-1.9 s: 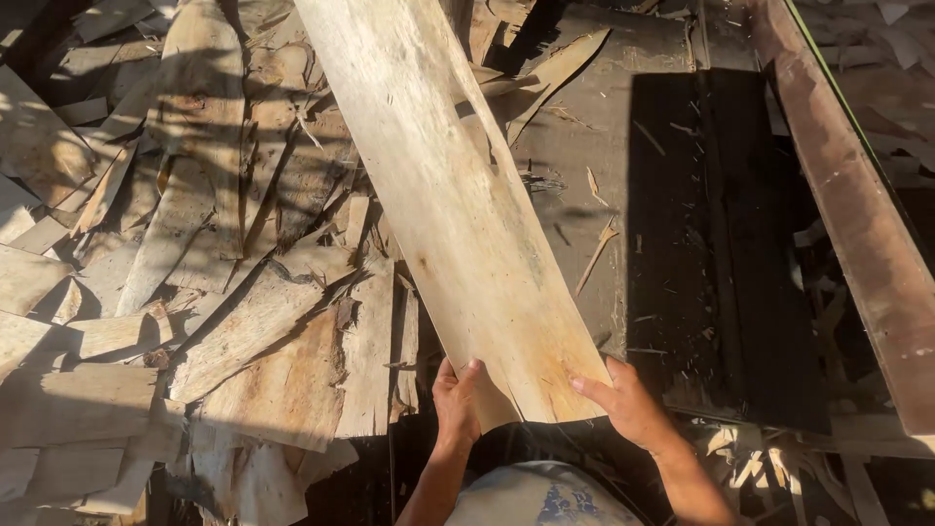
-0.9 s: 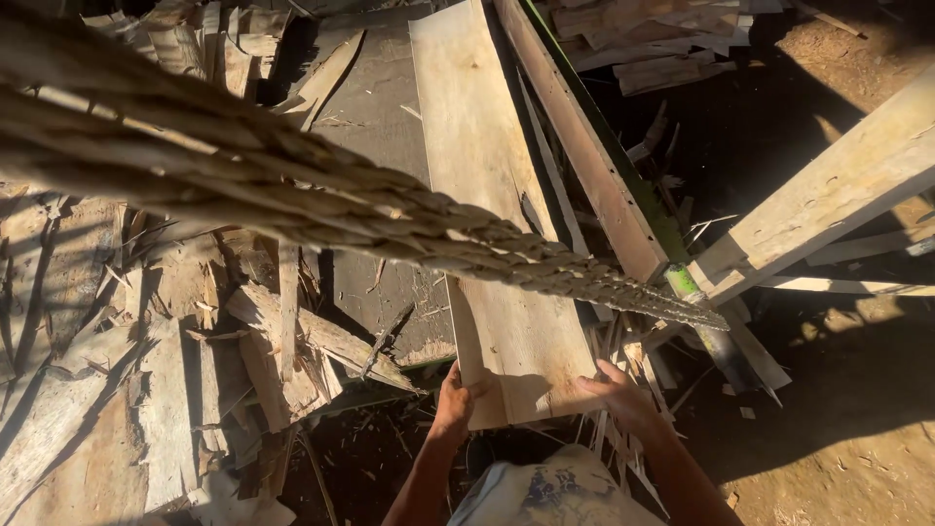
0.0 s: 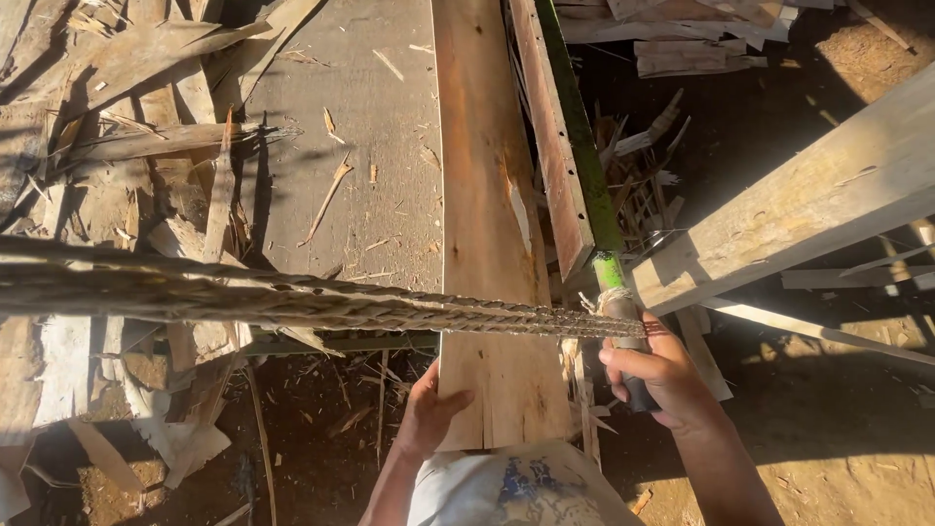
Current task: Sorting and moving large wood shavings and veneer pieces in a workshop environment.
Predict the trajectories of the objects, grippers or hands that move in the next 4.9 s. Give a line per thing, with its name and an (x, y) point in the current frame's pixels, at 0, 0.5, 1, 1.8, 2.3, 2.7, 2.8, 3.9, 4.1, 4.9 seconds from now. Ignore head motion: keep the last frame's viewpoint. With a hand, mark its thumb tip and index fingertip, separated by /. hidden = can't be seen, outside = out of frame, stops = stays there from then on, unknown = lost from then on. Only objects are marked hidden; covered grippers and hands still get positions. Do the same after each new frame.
long pale veneer sheet: (494, 226) (493, 228) (483, 227) (476, 229) (478, 225) (472, 189) (471, 186) (479, 185) (477, 179) (442, 230)
rusty cutter blade with green lever handle: (562, 153) (567, 157) (553, 168) (547, 164) (536, 178) (525, 171) (520, 172) (522, 180) (521, 169) (530, 198)
left hand: (473, 395)/(467, 356) (472, 387)/(474, 377) (464, 371)/(458, 334) (459, 378)/(454, 338) (457, 363)/(450, 328) (447, 283)/(440, 256) (447, 279)/(440, 253) (451, 255)/(440, 232) (449, 256)/(440, 234) (408, 323)/(407, 311)
right hand: (606, 355)/(606, 326) (611, 358)/(604, 324) (595, 366)/(590, 331) (604, 366)/(600, 331) (570, 376)/(581, 344) (568, 367)/(580, 336) (565, 367)/(577, 340) (549, 381)/(555, 369) (554, 382)/(559, 365) (570, 366)/(580, 360)

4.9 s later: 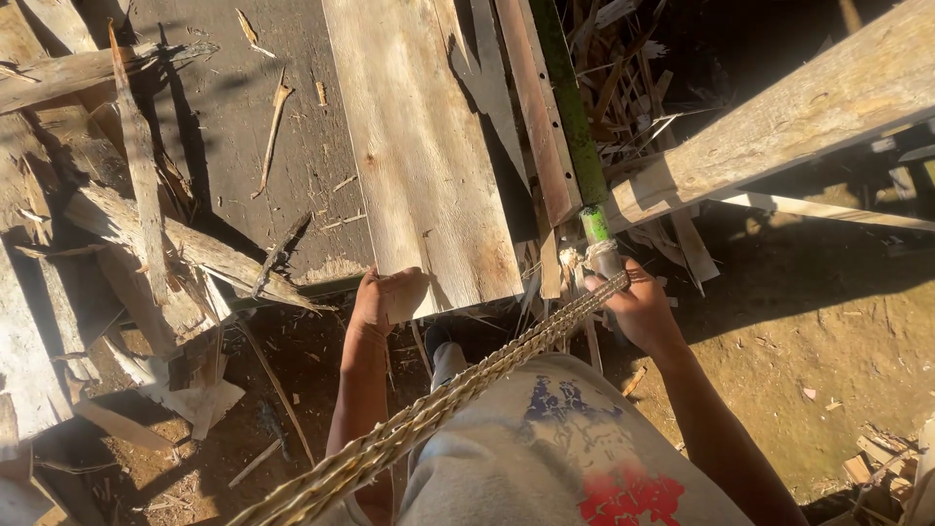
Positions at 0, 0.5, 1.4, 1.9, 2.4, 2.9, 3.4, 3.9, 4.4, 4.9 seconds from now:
long pale veneer sheet: (421, 161) (423, 146) (422, 140) (410, 133) (382, 131) (420, 242) (383, 151) (384, 154) (341, 211) (159, 356)
rusty cutter blade with green lever handle: (552, 110) (506, 84) (506, 84) (506, 84) (506, 84) (506, 84) (506, 84) (506, 84) (506, 84) hidden
left hand: (405, 273)/(399, 259) (411, 288)/(410, 283) (403, 264)/(409, 262) (427, 275)/(436, 254) (433, 320)/(437, 325) (368, 347)/(393, 334) (358, 299)/(383, 290) (373, 270)/(362, 259) (318, 355)/(304, 332) (96, 517)/(89, 507)
right hand: (590, 290)/(597, 280) (549, 278)/(540, 295) (559, 310)/(539, 314) (467, 281)/(467, 230) (423, 348)/(416, 306) (475, 301)/(497, 267) (472, 288)/(475, 258) (476, 311)/(473, 276) (444, 347)/(433, 320) (235, 383)/(222, 367)

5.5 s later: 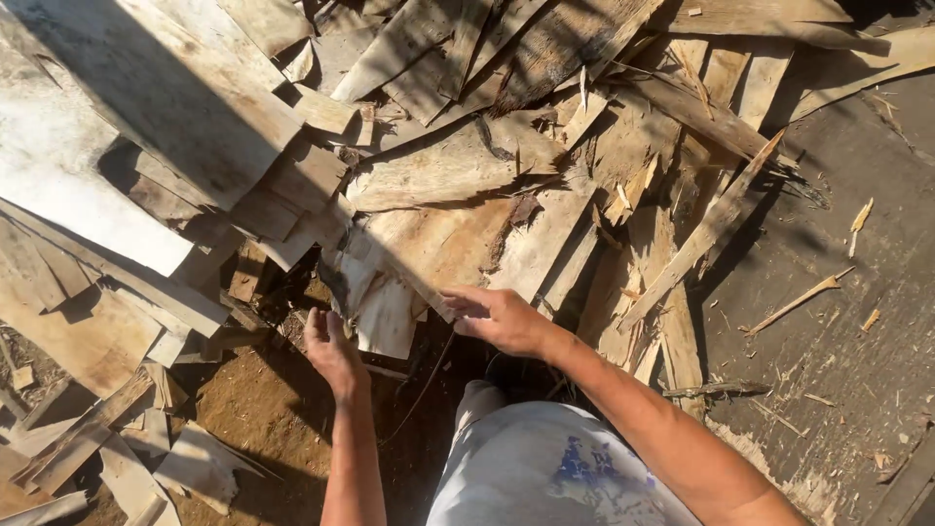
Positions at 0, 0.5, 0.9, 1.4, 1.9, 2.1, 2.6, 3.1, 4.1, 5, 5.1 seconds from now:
pointed wood strip with ragged veneer scrap: (694, 248) (742, 264) (743, 261) (832, 293) (766, 276) (786, 300) (809, 207) (798, 157) stops
brown splintered wood strips: (701, 117) (701, 117) (701, 117) (701, 117) (701, 117) (701, 117) (701, 117) (735, 82) (741, 39) (633, 92) (662, 97)
oblong veneer piece with dark knot: (450, 167) (450, 167) (450, 167) (450, 167) (450, 167) (450, 167) (450, 167) (502, 123) (586, 201) (568, 238) (568, 238)
short bark-edged veneer piece: (562, 44) (562, 44) (562, 44) (562, 44) (562, 44) (562, 44) (562, 44) (562, 44) (562, 44) (641, 16) (638, 17)
left hand: (333, 312)/(326, 308) (541, 283)/(525, 233) (585, 325)/(569, 266) (591, 306)/(576, 252) (660, 325)/(681, 292) (661, 319)/(682, 290) (599, 182)/(628, 142) (554, 158)/(545, 129) (641, 246)/(655, 213) (575, 80)/(546, 56) (573, 76)/(548, 66)
right hand: (455, 327)/(442, 287) (639, 344)/(679, 316) (656, 306)/(732, 297) (733, 332)/(741, 341) (694, 336)/(716, 347) (709, 368)/(720, 386) (778, 227)/(801, 201) (765, 145)/(760, 111) (724, 111)/(742, 91) (667, 145)/(662, 136) (675, 150)/(679, 151)

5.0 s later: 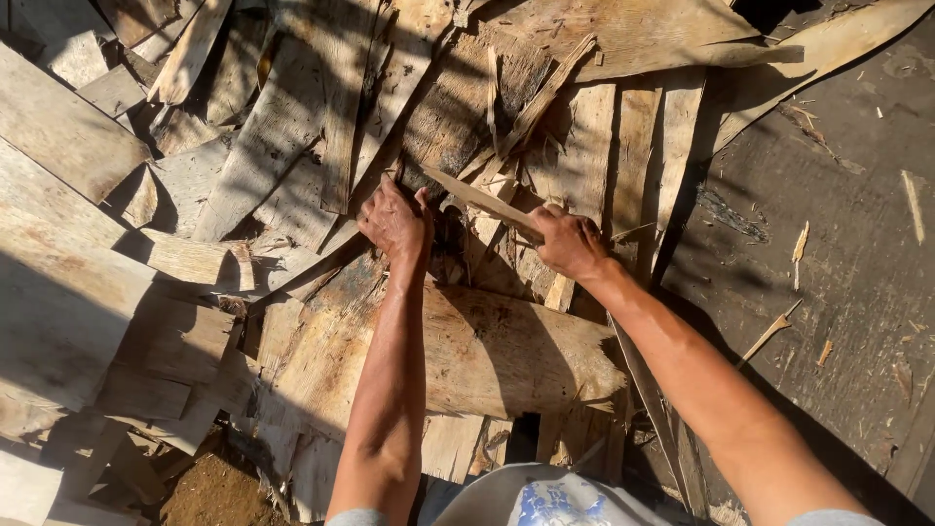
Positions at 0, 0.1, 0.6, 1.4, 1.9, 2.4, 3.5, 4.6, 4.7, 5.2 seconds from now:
brown splintered wood strips: (489, 202) (520, 211) (562, 186) (640, 387) (636, 364) (628, 377) hidden hidden hidden hidden
short bark-edged veneer piece: (470, 105) (471, 98) (495, 145) (533, 282) (501, 290) (486, 287) (486, 287) (492, 268) (487, 259) (555, 338)
left hand: (423, 188)/(379, 173) (421, 177)/(390, 173) (498, 241)/(489, 254) (535, 359)/(529, 352) (575, 410)/(557, 368) (568, 393)/(588, 366) (551, 389)/(541, 363) (465, 309)/(412, 295) (457, 289)/(412, 272) (533, 414)/(512, 394)
right hand: (547, 239)/(539, 229) (556, 253)/(560, 252) (539, 229)/(542, 239) (651, 433)/(653, 435) (676, 439)/(698, 428) (669, 468)/(680, 449) outside (805, 393)/(799, 376) (610, 420)/(603, 399) (557, 498)/(557, 451)

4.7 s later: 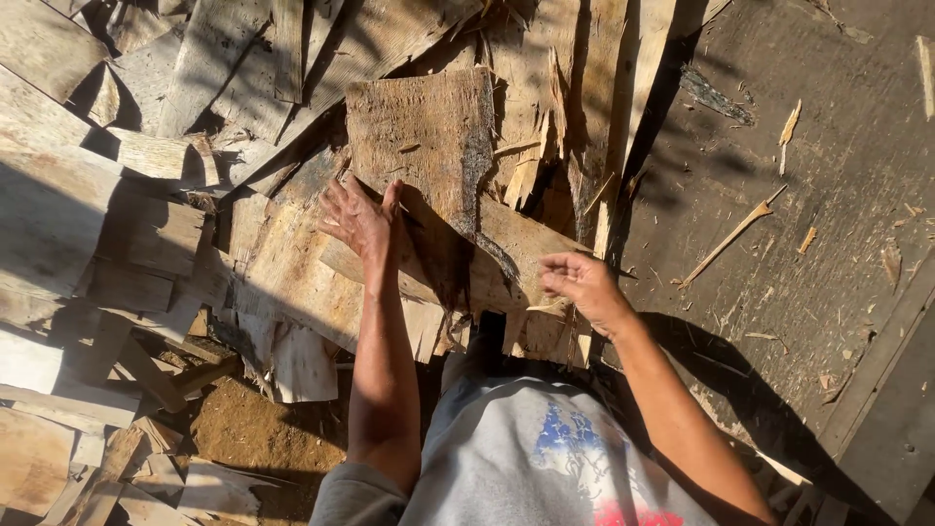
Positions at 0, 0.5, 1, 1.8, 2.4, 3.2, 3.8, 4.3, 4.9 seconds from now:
short bark-edged veneer piece: (424, 153) (467, 188) (785, 351) (877, 387) outside outside outside outside outside
left hand: (395, 186)/(347, 173) (439, 249)/(418, 235) (733, 442)/(707, 389) (834, 448)/(825, 421) (924, 382)/(919, 348) (915, 365)/(919, 352) (928, 394)/(905, 365) (916, 387)/(912, 378) (900, 370)/(924, 336)
right hand: (546, 279)/(540, 264) (496, 354)/(497, 316) (752, 503)/(768, 479) outside outside outside outside outside outside

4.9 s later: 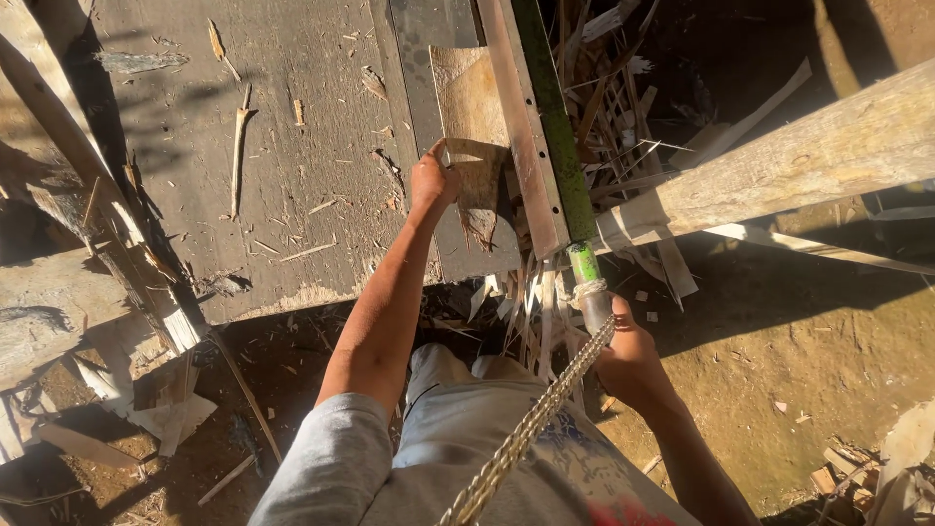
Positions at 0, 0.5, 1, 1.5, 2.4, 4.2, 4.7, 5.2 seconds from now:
rusty cutter blade with green lever handle: (535, 131) (509, 140) (509, 155) (506, 161) (498, 157) (36, 259) stops
oblong veneer piece with dark knot: (44, 321) (44, 321) (44, 321) (44, 321) (44, 321) (44, 321) (7, 296) outside
short bark-edged veneer piece: (470, 124) (463, 125) (407, 186) (415, 178) (432, 164) hidden hidden hidden
left hand: (446, 171)/(439, 136) (445, 168)/(440, 141) (384, 214)/(391, 232) (337, 201)/(308, 200) (391, 153)/(379, 148) (161, 301)/(129, 298) (69, 311)/(98, 322) outside
right hand: (587, 341)/(591, 300) (538, 333)/(551, 309) (562, 354)/(574, 327) (567, 350)/(579, 324) (588, 353)/(594, 302) unknown

